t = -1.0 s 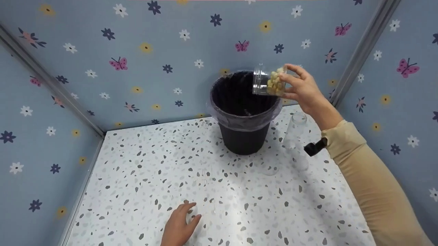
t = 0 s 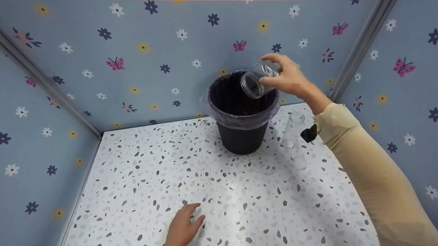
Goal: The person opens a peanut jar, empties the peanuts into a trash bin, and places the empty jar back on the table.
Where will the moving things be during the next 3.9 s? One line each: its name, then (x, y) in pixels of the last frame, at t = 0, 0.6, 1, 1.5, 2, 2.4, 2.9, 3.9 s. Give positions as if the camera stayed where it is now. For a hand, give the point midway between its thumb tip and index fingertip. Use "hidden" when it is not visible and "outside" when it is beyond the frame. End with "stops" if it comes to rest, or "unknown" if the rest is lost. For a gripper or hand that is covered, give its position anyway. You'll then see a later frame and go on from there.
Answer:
clear plastic jar: (260, 80) (265, 98) (271, 134) (254, 165) (246, 183) (242, 189) (238, 190) (210, 184)
left hand: (199, 207) (200, 209) (202, 205) (215, 191) (225, 192) (226, 199) (222, 198) (200, 188)
right hand: (255, 67) (271, 90) (277, 127) (259, 159) (250, 174) (247, 180) (247, 179) (258, 184)

